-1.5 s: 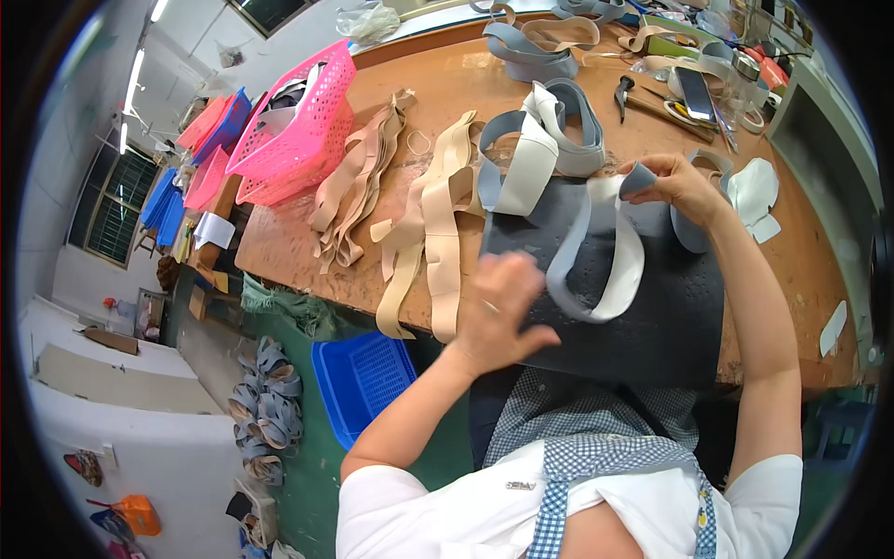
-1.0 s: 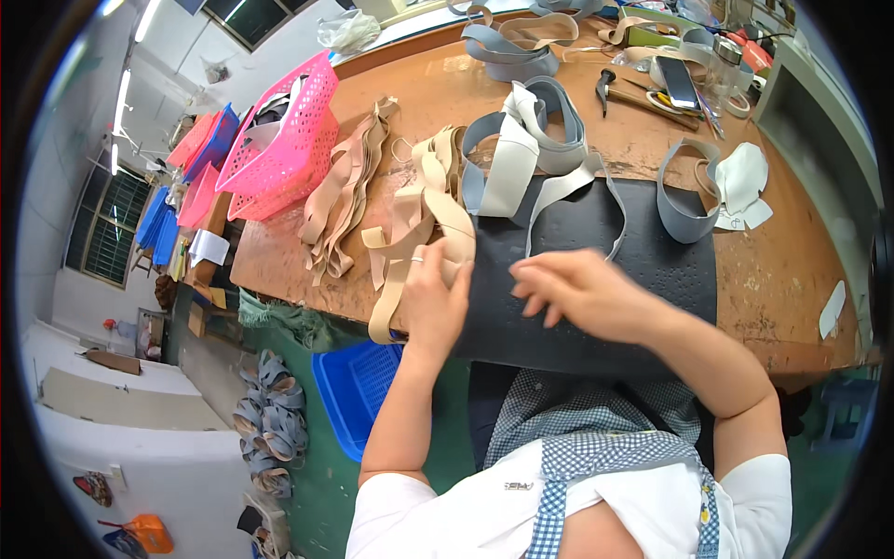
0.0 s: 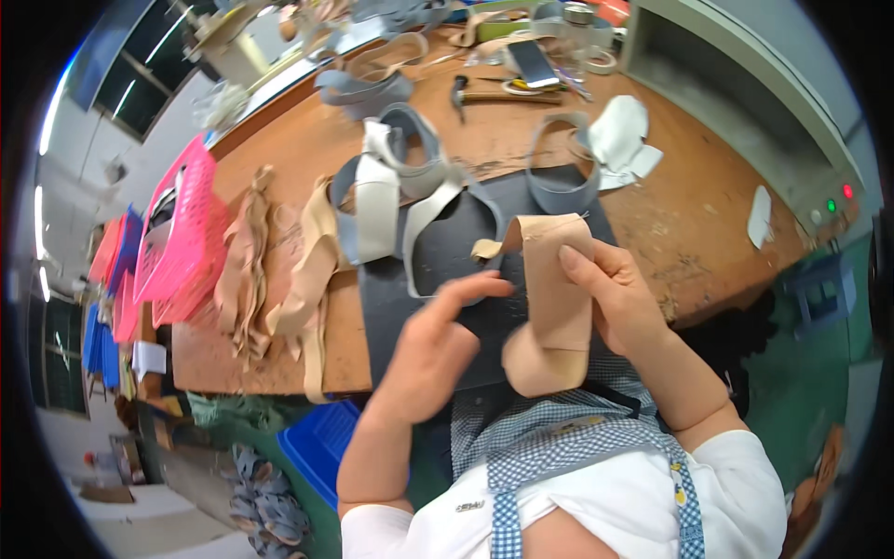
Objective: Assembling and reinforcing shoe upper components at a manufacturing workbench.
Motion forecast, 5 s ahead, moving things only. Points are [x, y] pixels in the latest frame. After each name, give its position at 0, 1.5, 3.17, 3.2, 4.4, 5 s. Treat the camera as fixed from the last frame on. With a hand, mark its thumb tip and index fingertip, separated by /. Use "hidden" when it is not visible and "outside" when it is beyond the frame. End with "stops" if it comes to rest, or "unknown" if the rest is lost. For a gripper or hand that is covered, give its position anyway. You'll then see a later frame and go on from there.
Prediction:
gray-blue and white shoe upper loop: [450, 217] [460, 236] [516, 284] [516, 284] [519, 288] [523, 284]
beige lining strip: [552, 293] [670, 312] [502, 262] [502, 262] [498, 273] [504, 274]
left hand: [483, 322]/[489, 287] [468, 306]/[460, 274] [500, 323]/[493, 301] [500, 323]/[493, 300] [502, 332]/[498, 323] [502, 322]/[496, 314]
right hand: [564, 254]/[536, 252] [672, 352]/[648, 328] [528, 310]/[513, 293] [527, 309]/[512, 296] [530, 288]/[517, 273] [514, 303]/[512, 279]

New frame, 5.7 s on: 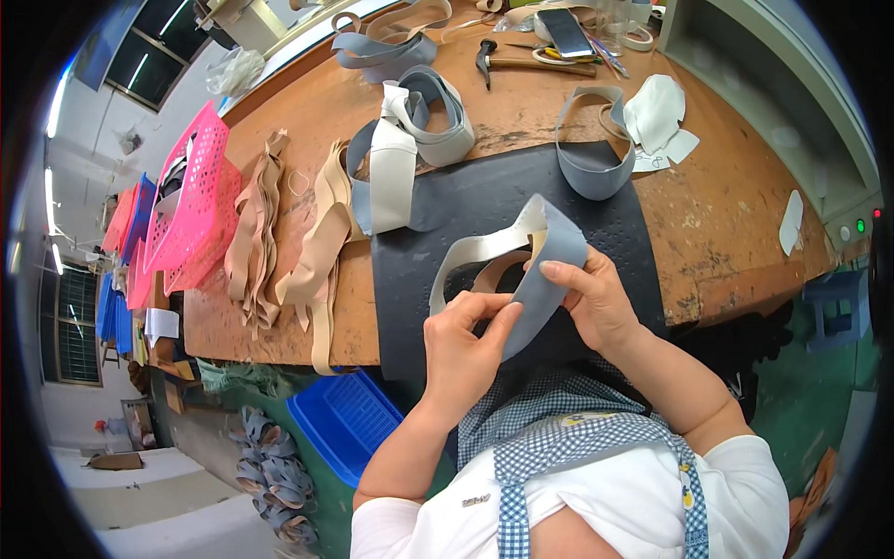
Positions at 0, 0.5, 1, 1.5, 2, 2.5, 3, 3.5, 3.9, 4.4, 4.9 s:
gray-blue and white shoe upper loop: [531, 273] [529, 280] [525, 287] [462, 202] [503, 244] [513, 235] [507, 232] [500, 241] [498, 242] [515, 252] [516, 257]
beige lining strip: [506, 266] [495, 272] [503, 271] [493, 263] [556, 223] [567, 223] [540, 267] [535, 222] [534, 216] [552, 223] [555, 228]
left hand: [517, 309]/[512, 301] [523, 310]/[520, 304] [527, 302]/[526, 297] [480, 298]/[479, 286] [479, 295]/[459, 279] [493, 289]/[472, 254] [517, 288]/[495, 258] [501, 303]/[500, 271] [509, 290]/[502, 264] [524, 273]/[512, 253] [518, 271]/[511, 257]
right hand: [548, 273]/[539, 253] [551, 255]/[537, 240] [544, 260]/[535, 240] [532, 161]/[525, 154] [543, 304]/[548, 275] [547, 306]/[564, 288] [539, 298]/[545, 294] [539, 217]/[548, 220] [543, 284]/[552, 272] [558, 310]/[571, 298] [551, 294]/[560, 289]

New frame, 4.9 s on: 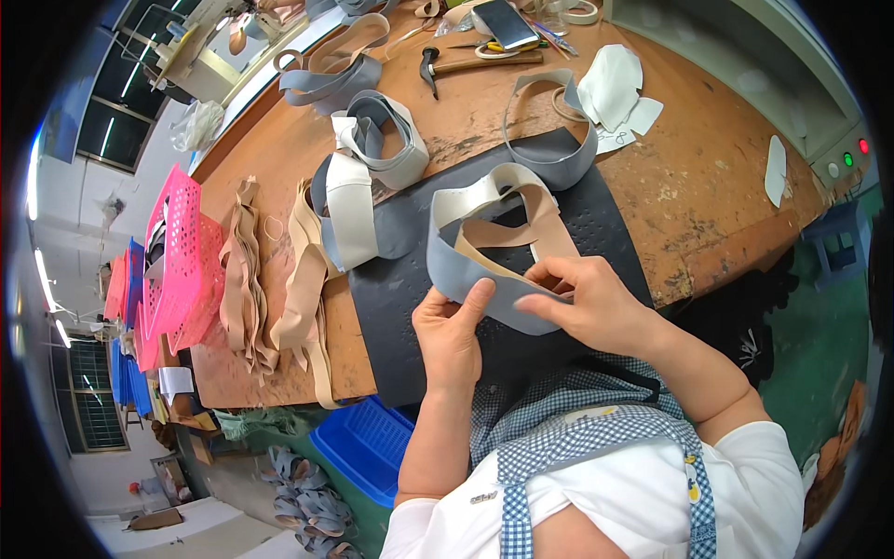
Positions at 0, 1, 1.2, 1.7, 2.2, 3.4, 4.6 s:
gray-blue and white shoe upper loop: [482, 273] [494, 281] [494, 284] [491, 286] [492, 286] [488, 288] [506, 273]
left hand: [487, 286]/[478, 272] [471, 286]/[472, 288] [473, 289]/[476, 291] [477, 281]/[474, 288] [481, 287]/[477, 289] [498, 307]/[477, 294] [511, 295]/[510, 291]
right hand: [523, 304]/[533, 296] [516, 311]/[529, 308] [513, 309]/[523, 304] [516, 300]/[523, 302] [510, 291]/[523, 300] [519, 297]/[515, 293] [530, 305]/[519, 300]

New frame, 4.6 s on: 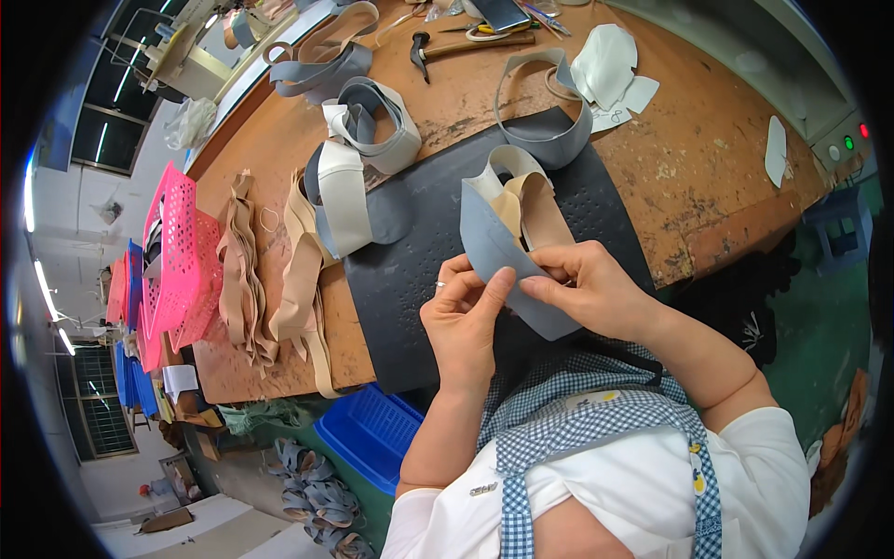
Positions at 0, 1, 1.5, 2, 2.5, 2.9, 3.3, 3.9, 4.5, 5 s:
gray-blue and white shoe upper loop: [503, 252] [424, 261] [454, 266] [478, 296] [480, 263] [487, 264] [490, 264] [490, 252] [499, 253] [466, 290]
beige lining strip: [531, 212] [491, 237] [443, 299] [520, 299] [471, 311] [477, 311] [480, 321] [477, 281] [481, 276] [469, 342]
left hand: [508, 274]/[507, 270] [371, 241]/[377, 218] [529, 334]/[520, 316] [539, 328]/[521, 297] [546, 289]/[545, 266] [554, 279]/[551, 265] [554, 282]/[548, 272] [581, 289]/[575, 262] [549, 276]/[544, 272] [447, 356]/[447, 349]
right hand: [527, 284]/[517, 279] [526, 272]/[532, 231] [536, 302]/[521, 286] [578, 294]/[568, 277] [571, 282]/[567, 269] [588, 251]/[580, 245] [586, 257]/[576, 257] [590, 241]/[572, 242] [583, 242]/[574, 237] [531, 298]/[525, 287]

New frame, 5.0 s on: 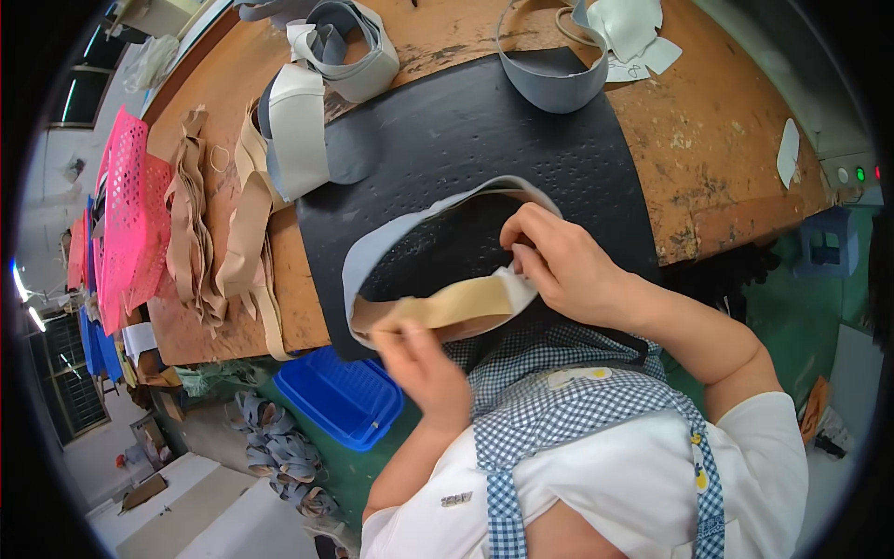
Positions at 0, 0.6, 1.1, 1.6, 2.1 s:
gray-blue and white shoe upper loop: [440, 245] [429, 229] [426, 249] [438, 267] [425, 260]
beige lining strip: [440, 307] [426, 298] [436, 290] [432, 340] [486, 283]
left hand: [413, 323]/[414, 313] [479, 321]/[471, 291] [509, 285]/[484, 266] [438, 311]/[420, 285] [460, 296]/[454, 281]
right hand: [518, 260]/[513, 247] [498, 286]/[496, 243] [510, 259]/[502, 235] [482, 318]/[472, 262] [493, 265]/[495, 246]

